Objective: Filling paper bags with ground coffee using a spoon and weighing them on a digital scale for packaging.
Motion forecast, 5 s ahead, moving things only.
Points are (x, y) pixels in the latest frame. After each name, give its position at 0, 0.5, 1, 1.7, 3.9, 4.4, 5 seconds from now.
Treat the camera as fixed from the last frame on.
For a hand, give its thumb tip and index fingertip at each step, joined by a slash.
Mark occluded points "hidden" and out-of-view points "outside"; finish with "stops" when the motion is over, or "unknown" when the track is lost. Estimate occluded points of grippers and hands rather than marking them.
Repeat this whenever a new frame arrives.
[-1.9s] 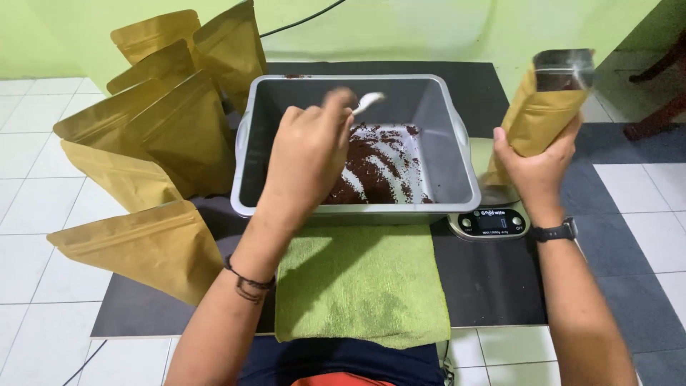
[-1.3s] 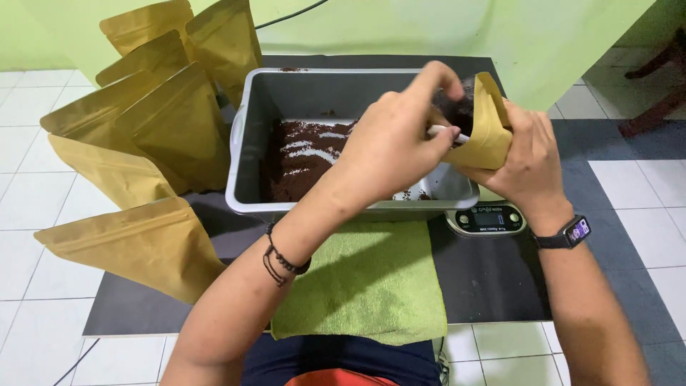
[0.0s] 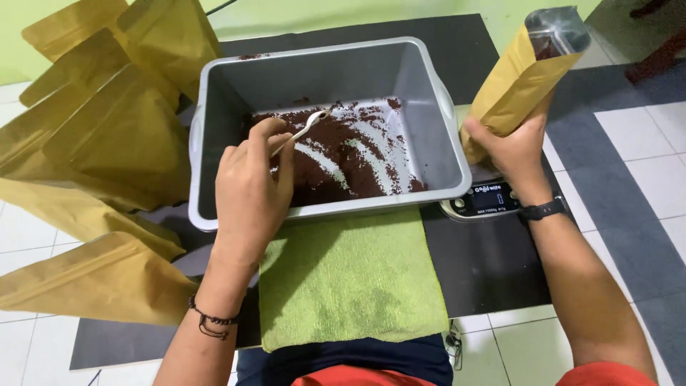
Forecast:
white plastic spoon: (300, 132) (302, 144) (302, 146) (297, 145) (213, 215) stops
brown paper zip pouch: (519, 86) (512, 95) (512, 95) (512, 95) (512, 95) (525, 100) (521, 204)
left hand: (289, 144)/(285, 125) (290, 153)/(277, 131) (291, 152)/(277, 133) (273, 150)/(274, 129) (308, 270)/(259, 237) (320, 337)/(282, 310) (395, 367)/(375, 292)
right hand: (460, 120)/(527, 76) (614, 93)/(602, 72) (591, 93)/(572, 75) (581, 92)/(557, 79) unknown

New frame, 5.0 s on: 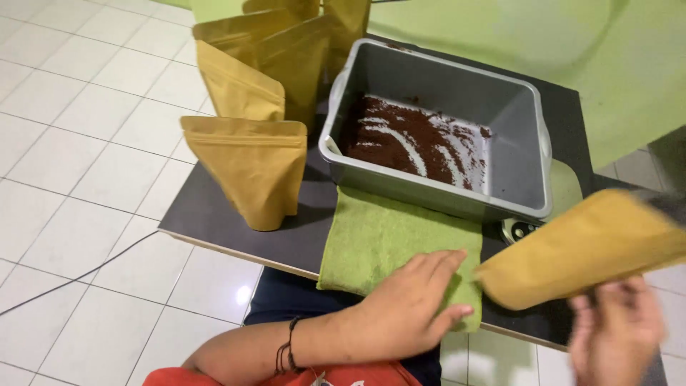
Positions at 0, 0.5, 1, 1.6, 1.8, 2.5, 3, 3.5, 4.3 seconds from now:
brown paper zip pouch: (584, 249) (418, 221) (425, 212) (429, 218) (428, 216) (428, 218) (424, 222) stops
left hand: (470, 309)/(462, 253) (370, 229)/(370, 228) (370, 233)/(365, 237) (374, 235)/(368, 240) (377, 233)/(371, 239) (383, 237)/(377, 239) stops
right hand: (603, 282)/(619, 273) (442, 242)/(438, 236) (439, 251)/(433, 242) (439, 256)/(434, 249) (438, 255)/(431, 244) (441, 257)/(438, 247) (438, 259)/(435, 249) (439, 258)/(435, 247) (441, 262)/(437, 258)

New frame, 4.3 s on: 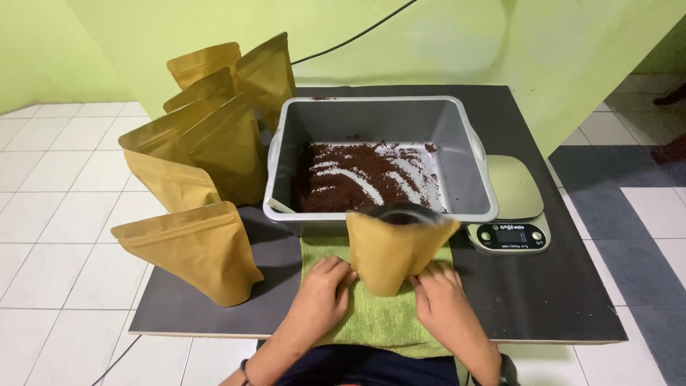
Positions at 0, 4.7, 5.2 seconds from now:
brown paper zip pouch: (393, 250) (392, 231) (392, 231)

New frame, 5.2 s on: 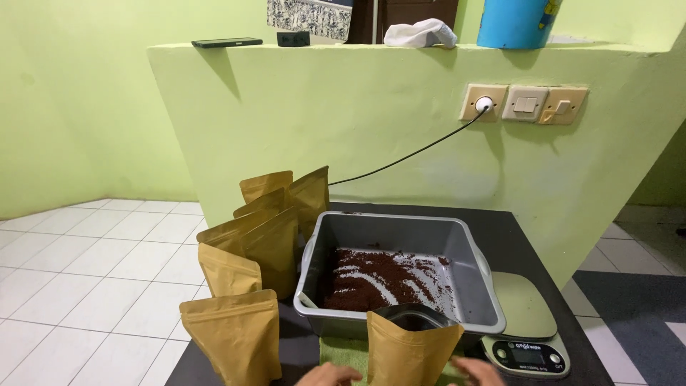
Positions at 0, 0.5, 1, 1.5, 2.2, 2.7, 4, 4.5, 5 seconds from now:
brown paper zip pouch: (411, 350) (409, 352) (412, 349) (410, 352) (415, 354) (422, 385) outside outside outside
left hand: outside/(364, 376) (376, 377)/(361, 378) (376, 380)/(371, 383) (374, 383)/(364, 384) (421, 373)/(392, 299) (425, 358)/(396, 361) outside unknown
right hand: (444, 382)/(449, 355) (424, 380)/(423, 376) outside/(427, 378) outside/(426, 382) (434, 333)/(432, 342) (437, 354)/(427, 363) (430, 382)/outside outside outside

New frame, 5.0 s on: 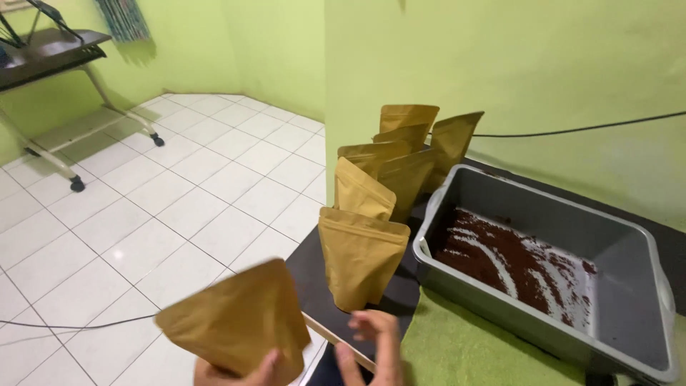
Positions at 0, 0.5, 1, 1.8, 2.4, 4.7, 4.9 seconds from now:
brown paper zip pouch: (241, 325) (278, 236) (300, 234) (308, 239) (319, 235) stops
brown paper zip pouch: (452, 143) (452, 143) (452, 143) (452, 143) (452, 143) (498, 115) (507, 124)
left hand: (272, 342)/(241, 323) (297, 262)/(282, 257) (324, 263)/(313, 261) (327, 286)/(320, 254) (313, 288)/(290, 230) (485, 80)/(491, 81) (495, 81)/(502, 83)
right hand: (346, 340)/(355, 314) (349, 325)/(415, 279) (347, 323)/(399, 278) (361, 309)/(382, 289) (357, 314)/(389, 287) unknown

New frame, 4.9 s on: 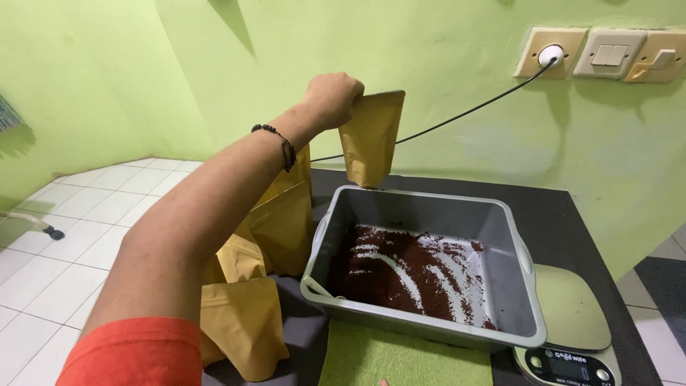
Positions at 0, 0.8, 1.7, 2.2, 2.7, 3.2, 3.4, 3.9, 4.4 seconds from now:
brown paper zip pouch: (371, 138) (374, 138) (533, 262) (442, 361) (445, 372) (441, 379) (442, 378) (447, 382) (440, 383)
left hand: (344, 104)/(351, 104) (346, 92)/(354, 96) (477, 320)/(462, 337) outside (454, 369)/(440, 376) (464, 365)/(446, 367) (465, 367)/(448, 370) (461, 358)/(447, 373) (447, 362)/(421, 375)

